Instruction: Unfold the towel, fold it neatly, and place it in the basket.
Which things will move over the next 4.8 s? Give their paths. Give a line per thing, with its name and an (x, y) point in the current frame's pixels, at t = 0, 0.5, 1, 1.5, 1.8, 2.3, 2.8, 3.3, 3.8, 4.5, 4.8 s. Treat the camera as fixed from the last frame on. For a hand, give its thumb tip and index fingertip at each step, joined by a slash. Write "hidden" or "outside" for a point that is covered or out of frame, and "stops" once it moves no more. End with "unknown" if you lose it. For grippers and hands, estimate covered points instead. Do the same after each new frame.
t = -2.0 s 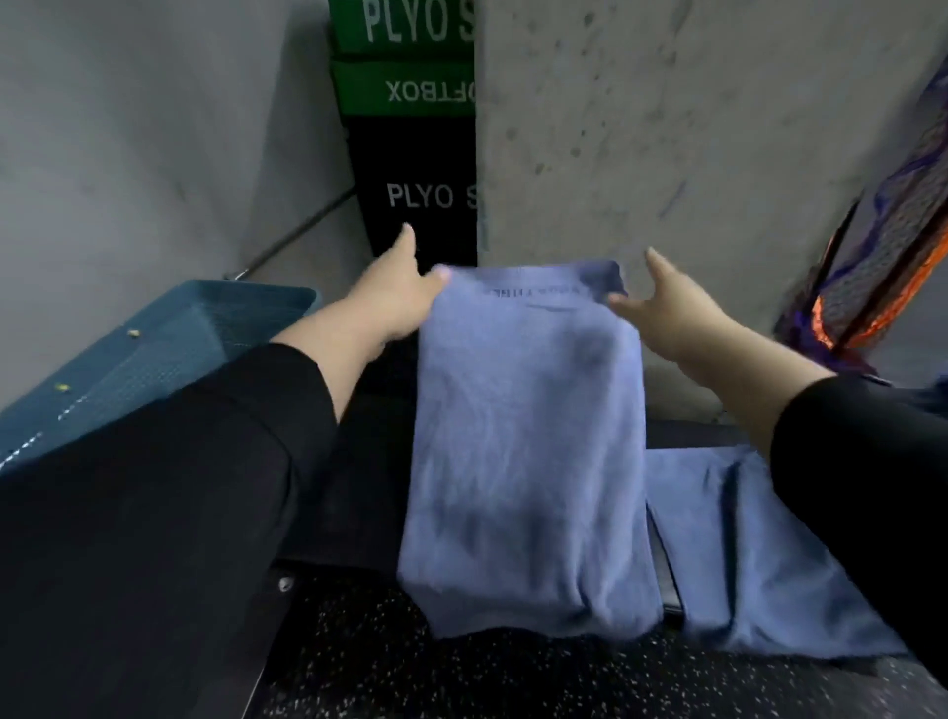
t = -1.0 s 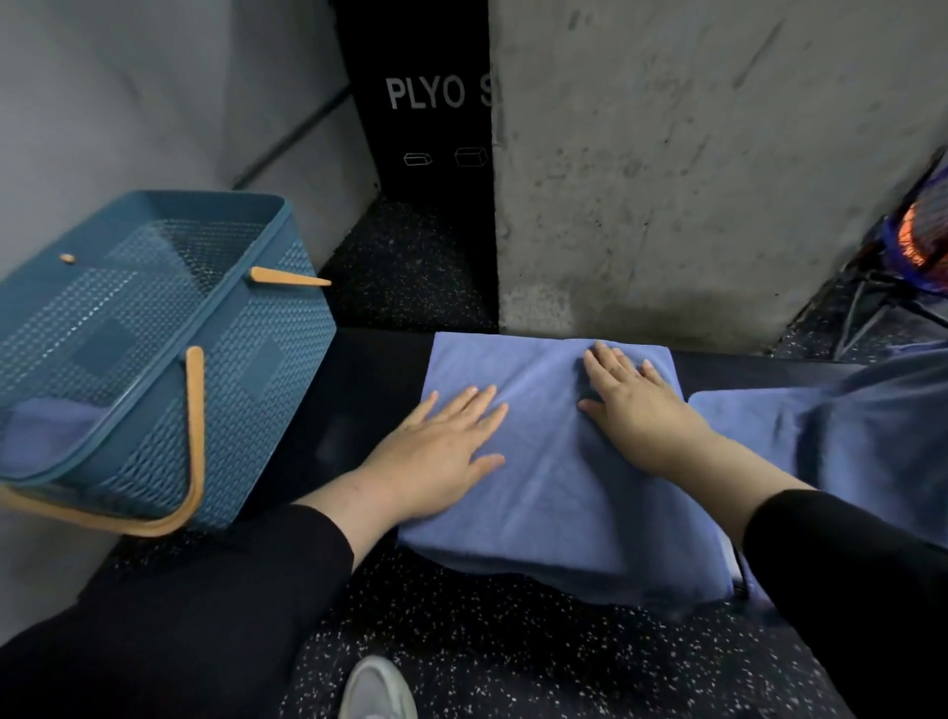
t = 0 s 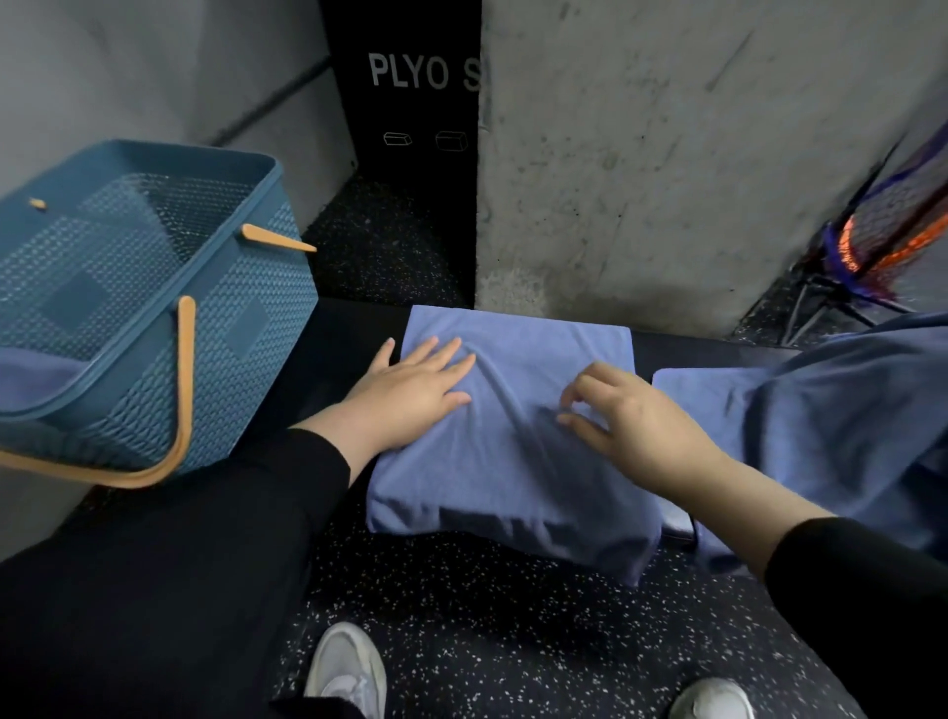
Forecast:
blue microfiber towel: (515, 437) (519, 435) (517, 434) (521, 422) (526, 413) (528, 413) (535, 453) (515, 417) (518, 449) (521, 436) (516, 440)
left hand: (465, 390)/(470, 351) (437, 523)/(446, 468) (379, 507)/(412, 459) (441, 510)/(453, 472) (422, 479)/(409, 472) (404, 452)/(385, 474) (401, 399)/(392, 417) (425, 348)/(414, 369) (415, 404)/(392, 427) (421, 328)/(415, 347) (422, 351)/(408, 370)
right hand: (558, 417)/(564, 408) (618, 598)/(591, 513) (649, 571)/(598, 496) (634, 457)/(636, 469) (656, 433)/(663, 460) (667, 434)/(681, 465) (658, 405)/(668, 449) (619, 340)/(622, 369) (619, 422)/(635, 458) (625, 325)/(607, 354) (614, 364)/(615, 396)

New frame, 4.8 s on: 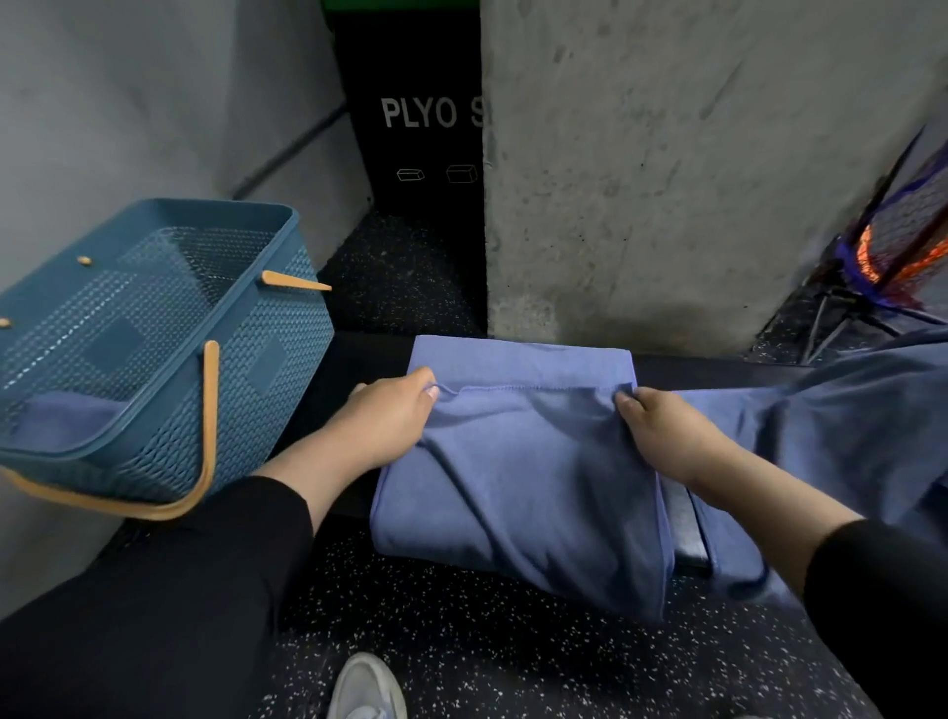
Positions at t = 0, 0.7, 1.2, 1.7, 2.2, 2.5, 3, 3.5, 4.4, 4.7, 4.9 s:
blue microfiber towel: (524, 467) (520, 435) (522, 478) (524, 472) (524, 476) (522, 461) (547, 467) (562, 446) (515, 445) stops
left hand: (430, 382)/(418, 400) (386, 284)/(388, 310) (407, 369)/(393, 391) (408, 354)/(395, 376) (419, 367)/(411, 371) (417, 342)/(397, 355) (397, 362)/(416, 347) (348, 288)/(347, 295) (445, 324)/(447, 315) (468, 433)/(475, 390) (471, 406)/(478, 370)
right hand: (619, 389)/(622, 421) (655, 293)/(654, 333) (619, 379)/(635, 416) (618, 347)/(631, 371) (605, 374)/(611, 367) (616, 347)/(621, 348) (721, 344)/(732, 352) (844, 282)/(889, 288) (597, 314)/(612, 291) (552, 469)/(564, 411) (559, 437)/(568, 384)

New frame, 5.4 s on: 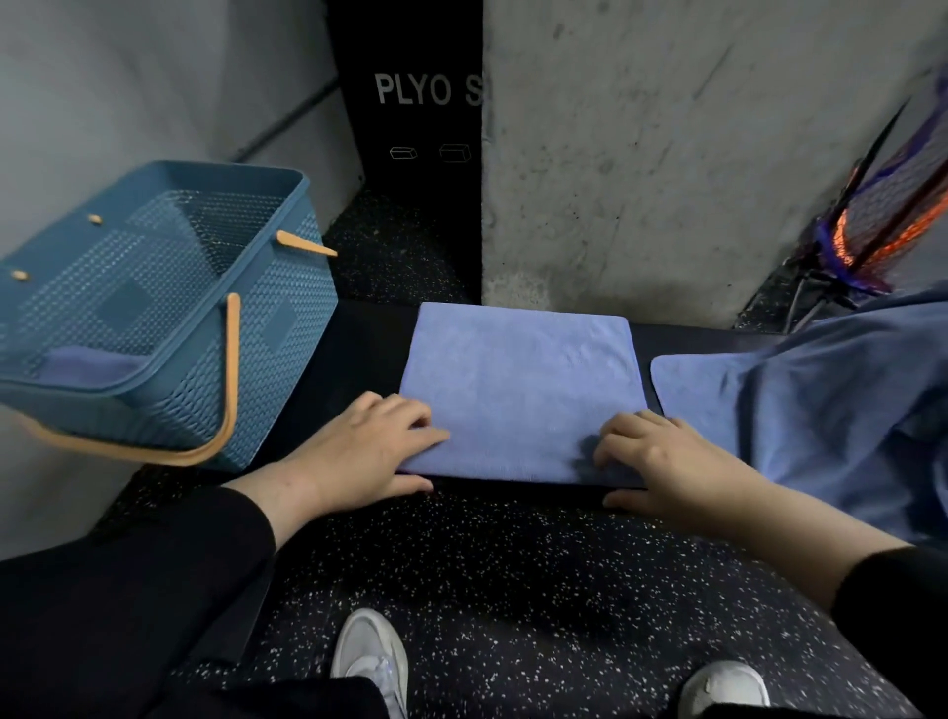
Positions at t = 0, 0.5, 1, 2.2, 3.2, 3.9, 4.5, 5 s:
blue microfiber towel: (521, 394) (525, 380) (539, 431) (519, 395) (516, 390) (530, 375) (534, 394) (528, 393)
left hand: (433, 487)/(445, 435) (405, 426)/(397, 443) (391, 396)/(392, 417) (490, 405)/(490, 376) (432, 436)/(440, 403) (467, 431)/(459, 429) (479, 363)/(476, 340) (516, 397)/(516, 366)
right hand: (599, 507)/(600, 471) (647, 440)/(641, 439) (657, 391)/(656, 410) (559, 404)/(555, 391) (552, 512)/(521, 465) (581, 413)/(593, 428) (599, 339)/(611, 369) (538, 404)/(531, 374)

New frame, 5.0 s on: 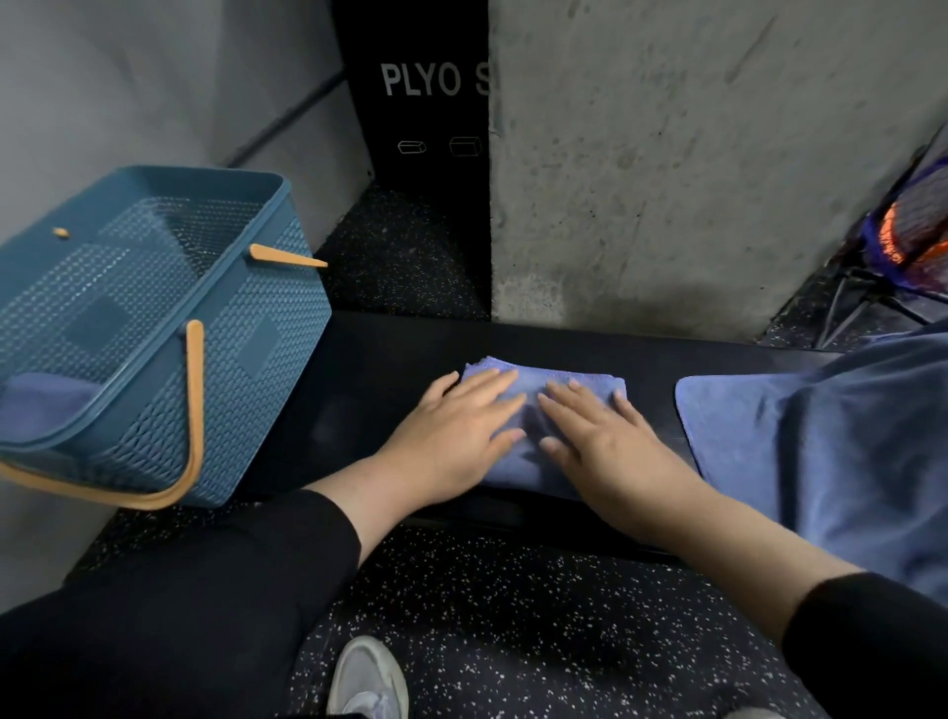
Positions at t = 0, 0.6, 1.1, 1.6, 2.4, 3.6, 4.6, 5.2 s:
blue microfiber towel: (533, 424) (539, 430) (541, 425) (540, 431) (522, 438) (495, 392) (8, 340) (119, 402)
left hand: (520, 428)/(522, 389) (502, 444)/(500, 393) (491, 473)/(500, 438) (494, 402)/(483, 402) (500, 458)/(493, 388) (466, 312)/(431, 268) outside outside
right hand: (544, 440)/(538, 398) (566, 463)/(565, 406) (589, 454)/(594, 453) (588, 406)/(601, 394) (548, 426)/(545, 395) (490, 391)/(473, 364) (20, 309)/(45, 320) (57, 406)/(118, 393)

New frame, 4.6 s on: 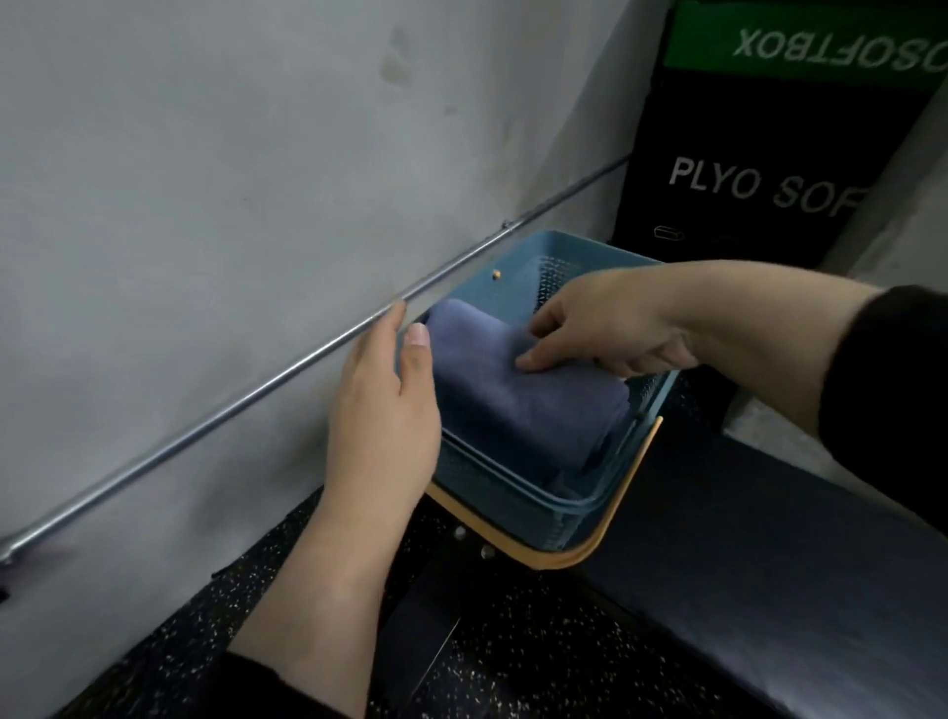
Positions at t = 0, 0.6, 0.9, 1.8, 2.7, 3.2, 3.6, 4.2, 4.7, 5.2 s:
blue microfiber towel: (518, 385) (520, 447) (522, 447) (543, 420) (484, 388) stops
left hand: (413, 326)/(402, 296) (449, 349)/(432, 303) (446, 347)/(429, 302) (434, 339)/(427, 301) (763, 341)/(745, 310) outside outside outside outside outside
right hand: (529, 360)/(542, 375) (484, 436)/(519, 438) (476, 425)/(506, 431) (535, 416)/(549, 420) outside outside outside outside outside unknown

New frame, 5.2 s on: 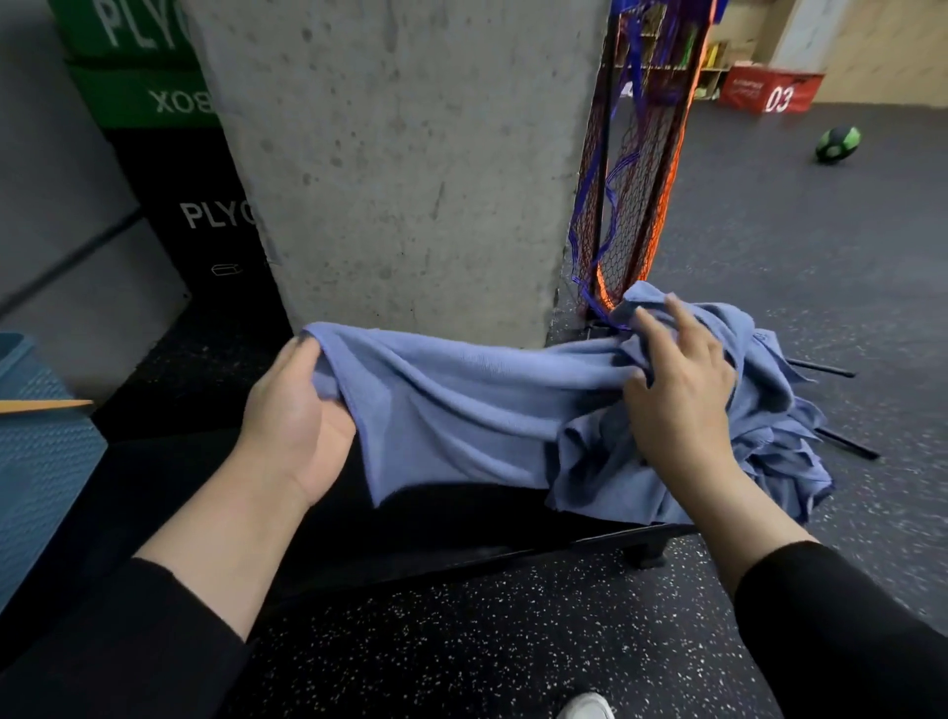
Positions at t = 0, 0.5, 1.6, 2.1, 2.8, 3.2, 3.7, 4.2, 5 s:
blue microfiber towel: (481, 415) (554, 451) (401, 503) stops
blue towel with Yoga Fitness print: (718, 356) (673, 346) (365, 496) (279, 502) (312, 442) (333, 523) (336, 527) (314, 522) (298, 518)
left hand: (321, 329)/(355, 328) (524, 511)/(511, 480) (190, 414)/(203, 397) (69, 360)/(92, 380) (108, 271)/(102, 256) (254, 569)/(265, 514) (214, 499)/(233, 485) (175, 507)/(176, 510) (188, 508)/(169, 531)
right hand: (641, 377)/(650, 314) (701, 317)/(700, 311) (301, 452)/(323, 433) (327, 430)/(352, 431) (331, 274)/(347, 249) (334, 535)/(358, 496) (346, 492)/(364, 443) (329, 485)/(347, 473) (310, 605)/(321, 560)

